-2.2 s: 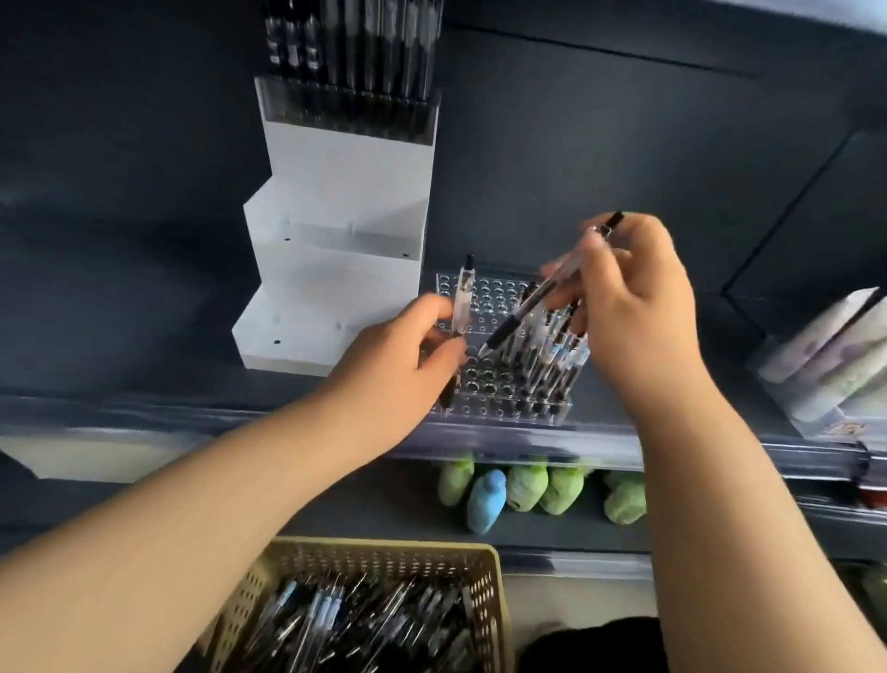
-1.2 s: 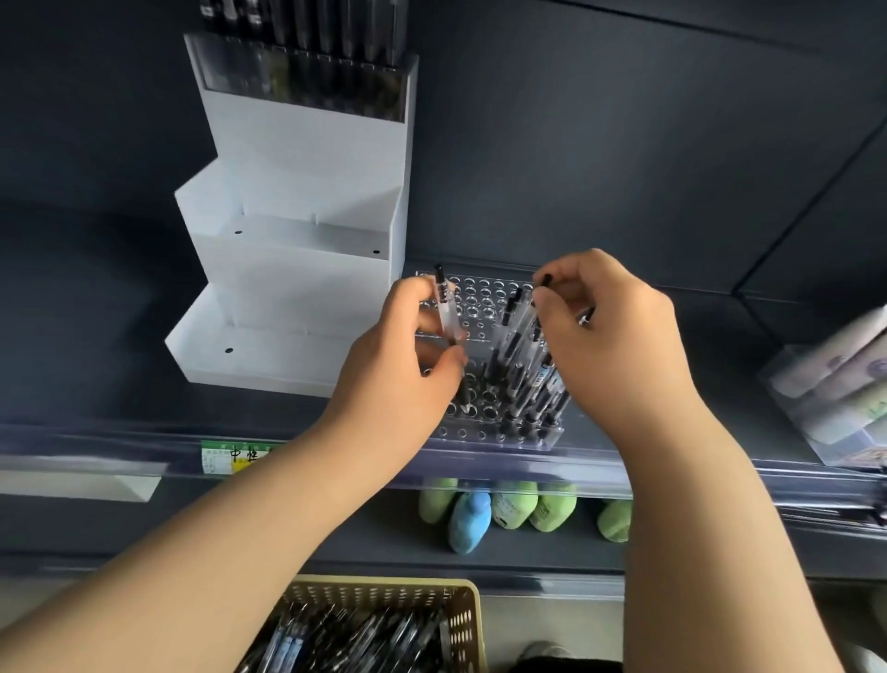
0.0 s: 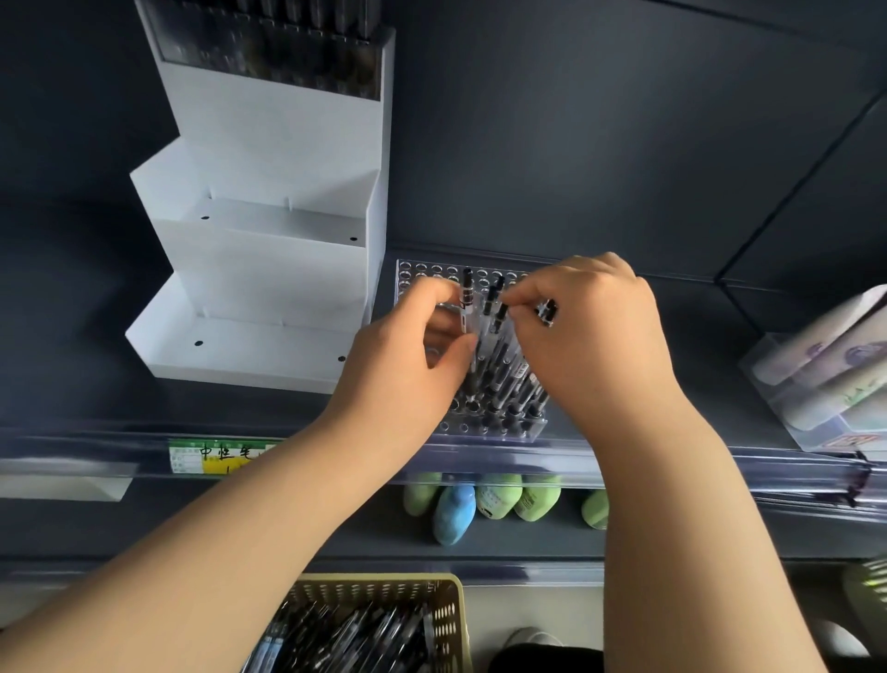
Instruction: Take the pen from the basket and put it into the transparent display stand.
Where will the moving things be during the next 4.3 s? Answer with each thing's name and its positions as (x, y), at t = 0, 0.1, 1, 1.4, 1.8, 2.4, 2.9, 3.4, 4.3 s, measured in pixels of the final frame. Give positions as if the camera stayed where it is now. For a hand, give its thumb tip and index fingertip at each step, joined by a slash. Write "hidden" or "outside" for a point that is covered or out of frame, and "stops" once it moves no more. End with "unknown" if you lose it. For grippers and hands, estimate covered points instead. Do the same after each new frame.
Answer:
clear pen with black grip: (468, 326) (474, 334) (486, 375) (486, 375) (486, 375) hidden hidden hidden hidden
left hand: (478, 334)/(475, 305) (483, 345)/(482, 315) (464, 387)/(471, 369) (437, 373)/(458, 351) (426, 373)/(449, 348) (395, 389)/(421, 368) (249, 569)/(285, 551) outside/(232, 658) (239, 660)/(242, 660)
right hand: (526, 303)/(503, 297) (525, 297)/(505, 292) (561, 280)/(512, 257) (559, 298)/(493, 269) (559, 300)/(496, 253) (625, 297)/(568, 260) (458, 585)/(413, 535) outside (281, 653)/(291, 649)

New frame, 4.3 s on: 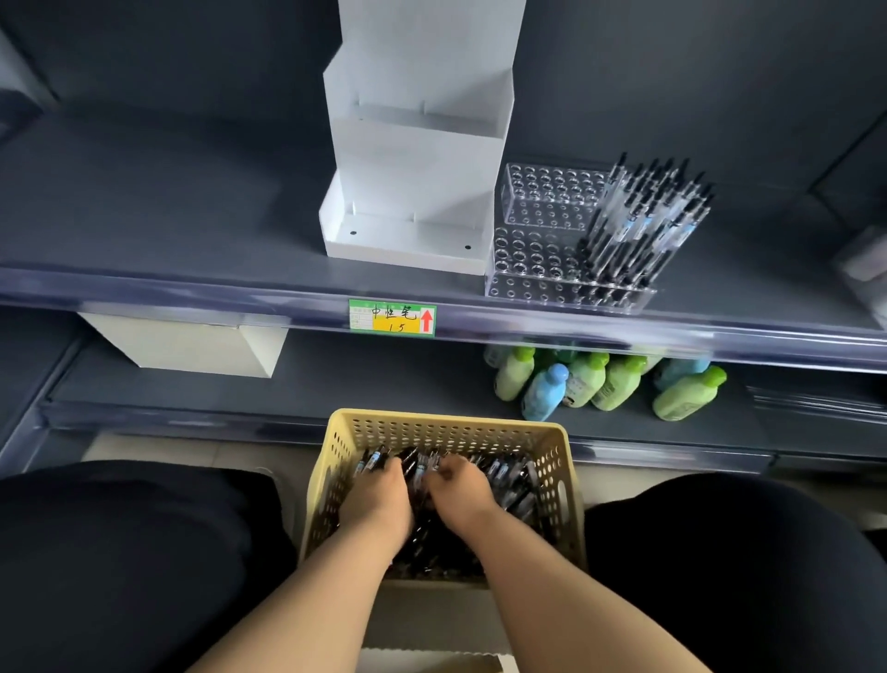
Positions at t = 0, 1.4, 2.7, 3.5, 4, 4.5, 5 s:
clear pen with black grip: hidden (652, 135) (604, 207) (565, 203) (564, 206) (581, 209) (591, 214)
clear pen with black grip: hidden (558, 187) (581, 160) (549, 129) (551, 141) (551, 147) (588, 174)
left hand: (395, 476)/(392, 481) (572, 179)/(568, 127) (590, 157)/(588, 124) (560, 130)/(564, 92) (561, 139)/(565, 104) (564, 145)/(565, 110) (589, 171)/(591, 142)
right hand: (426, 473)/(429, 475) (717, 42)/(738, 26) (614, 132)/(595, 127) (572, 133)/(556, 124) (586, 141)/(562, 124) (607, 131)/(580, 134) (619, 124)/(598, 119)

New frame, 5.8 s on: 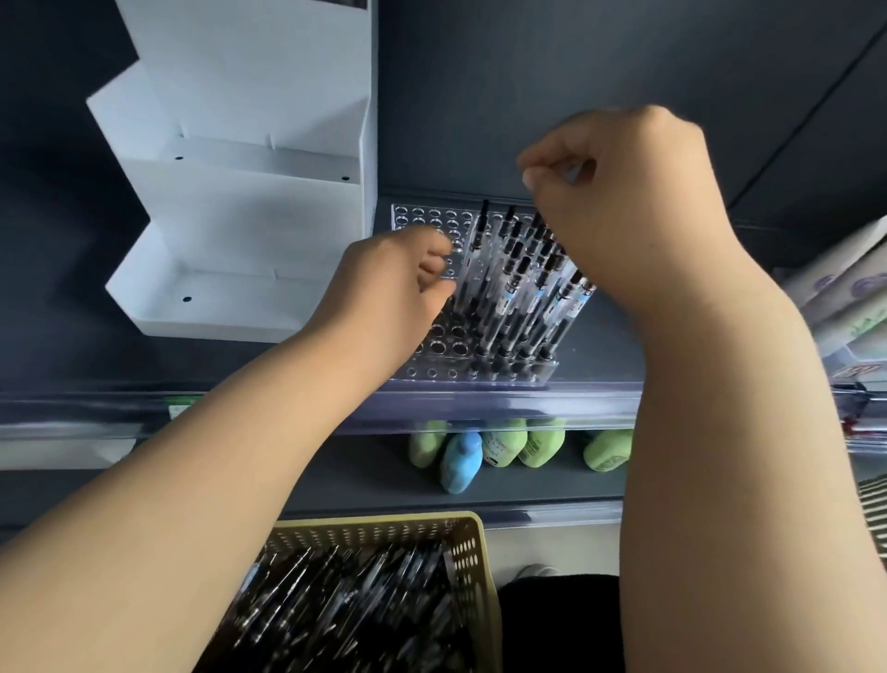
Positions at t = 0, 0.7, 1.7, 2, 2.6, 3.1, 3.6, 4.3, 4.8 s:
clear pen with black grip: hidden hidden hidden hidden (346, 622) (330, 563) (530, 190) (497, 257) (468, 256)
clear pen with black grip: hidden hidden hidden hidden hidden hidden (400, 273) (441, 263) (434, 265)
left hand: (449, 276)/(450, 243) (230, 642)/(254, 602) (333, 611)/(321, 594) (314, 643)/(320, 613) (331, 652)/(329, 629) (319, 570)/(324, 541) (411, 280)/(419, 185) (455, 237)/(443, 198) (449, 245)/(441, 205)
right hand: (544, 156)/(515, 153) (373, 672)/(365, 649) (342, 587)/(366, 612) (333, 579)/(353, 614) (346, 576)/(359, 585) (354, 514)/(362, 532) (594, 110)/(587, 124) (507, 201)/(502, 193) (489, 205)/(483, 191)

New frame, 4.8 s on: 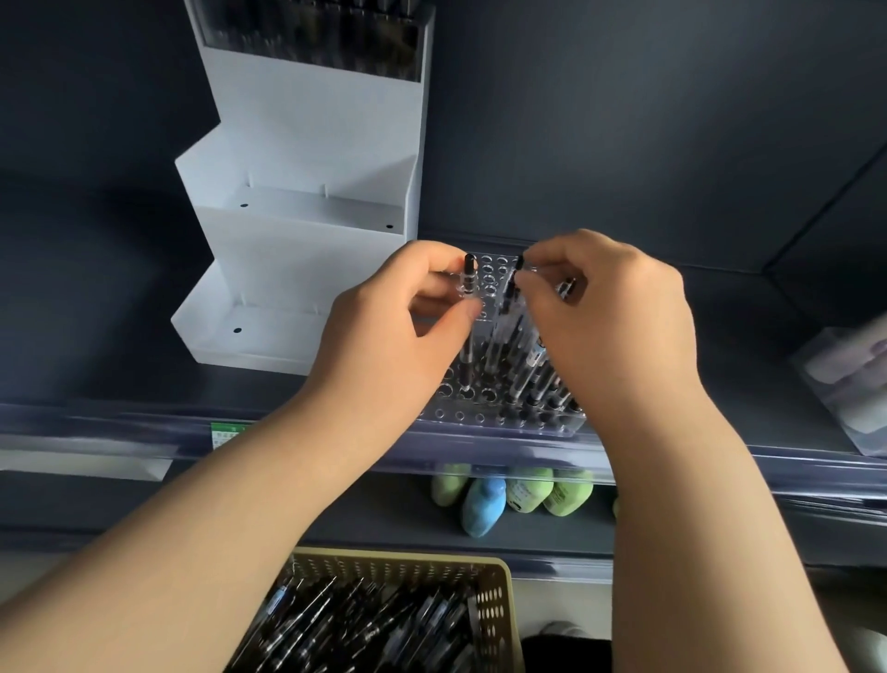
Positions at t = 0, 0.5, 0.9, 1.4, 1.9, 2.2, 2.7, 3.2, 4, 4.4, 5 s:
clear pen with black grip: (502, 314) (502, 333) (505, 327) hidden hidden hidden hidden hidden hidden hidden hidden
clear pen with black grip: (468, 322) (488, 323) (489, 323) (514, 346) (507, 352) (505, 365) hidden hidden hidden hidden hidden
clear pen with black grip: hidden hidden hidden hidden hidden hidden hidden hidden (366, 665) (390, 489) (519, 257)
clear pen with black grip: hidden hidden hidden hidden hidden hidden hidden hidden (281, 599) (296, 522) (434, 274)
left hand: (484, 302)/(479, 265) (499, 313)/(501, 271) (501, 307)/(499, 265) (520, 348)/(522, 309) (517, 354)/(506, 328) (445, 389)/(462, 357) (238, 629)/(258, 644) (225, 665)/(269, 621) (258, 632)/(282, 576) (315, 516)/(320, 491) (437, 274)/(436, 235)
right hand: (525, 264)/(519, 250) (508, 274)/(495, 254) (528, 275)/(519, 262) (543, 272)/(526, 266) (561, 268)/(542, 263) (564, 322)/(548, 317) (423, 640)/(412, 623) outside/(384, 616) (373, 631)/(383, 619) (413, 438)/(410, 430) (571, 211)/(556, 194)

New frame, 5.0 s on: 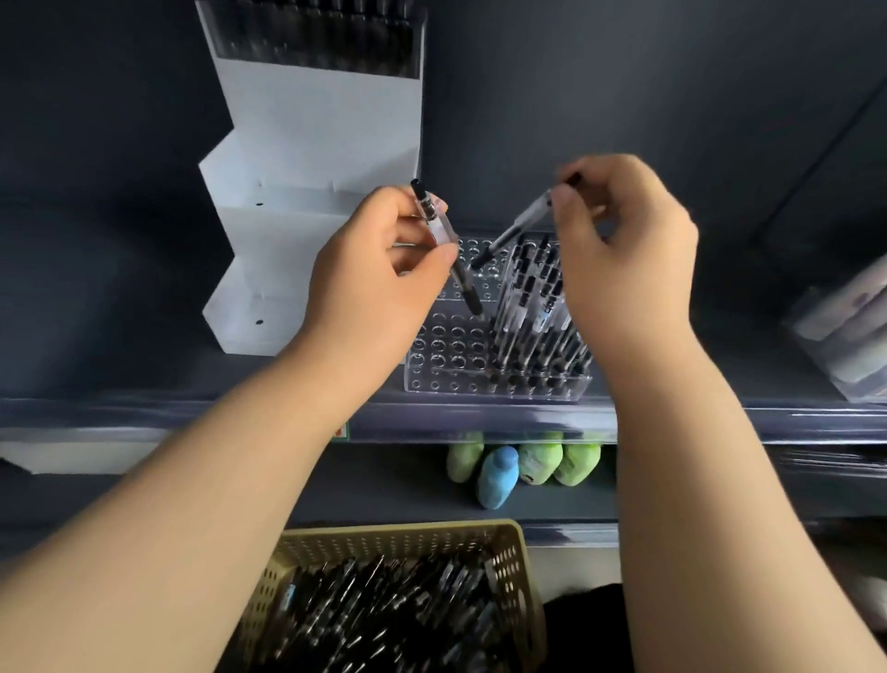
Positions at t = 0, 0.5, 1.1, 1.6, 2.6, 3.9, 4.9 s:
clear pen with black grip: (524, 223) (500, 249) (483, 277) (494, 281) (494, 281) hidden hidden
clear pen with black grip: (448, 247) (431, 255) (433, 262) (472, 270) (485, 282) hidden hidden
left hand: (450, 248)/(448, 211) (432, 253)/(436, 217) (431, 260)/(431, 222) (472, 265)/(471, 230) (495, 289)/(494, 282) (328, 602)/(343, 562) (407, 636)/(411, 618)
right hand: (567, 182)/(553, 168) (522, 199)/(509, 193) (502, 220)/(491, 208) (520, 202)/(500, 194) (527, 228)/(504, 218) (420, 613)/(410, 608) (440, 603)/(455, 612)

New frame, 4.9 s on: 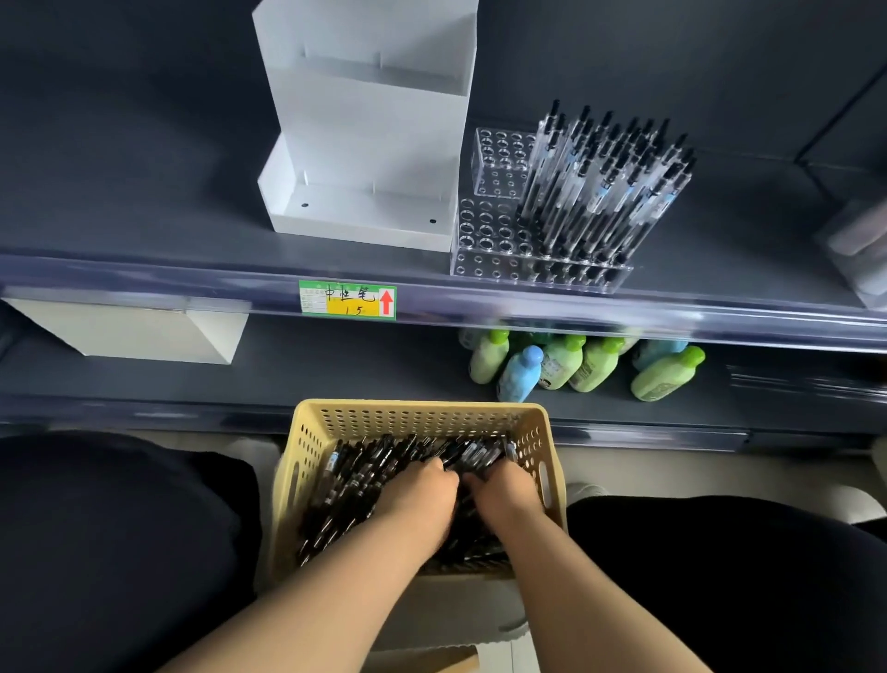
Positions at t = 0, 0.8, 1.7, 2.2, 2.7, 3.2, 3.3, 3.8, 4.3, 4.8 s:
clear pen with black grip: hidden hidden (446, 430) (614, 117) (595, 115) (562, 141) (558, 146) (546, 165) (567, 183) (567, 183)
clear pen with black grip: hidden hidden (433, 435) (493, 169) (529, 131) (525, 135) (523, 140) (529, 146) (545, 184) (548, 197)
left hand: (441, 493)/(443, 482) (430, 474)/(425, 470) (442, 456)/(446, 424) (511, 171)/(496, 85) (538, 111)/(528, 57) (531, 119)/(528, 97) (531, 126)/(527, 104) (537, 130)/(531, 106) (545, 184)/(549, 168) (535, 202)/(535, 203)
right hand: (468, 472)/(479, 482) (473, 460)/(477, 464) (432, 429)/(438, 414) (617, 64)/(642, 90) (613, 55)/(603, 57) (567, 93)/(571, 76) (564, 96)/(568, 80) (568, 110)/(556, 105) (580, 108)/(561, 107) (597, 105)/(575, 103)

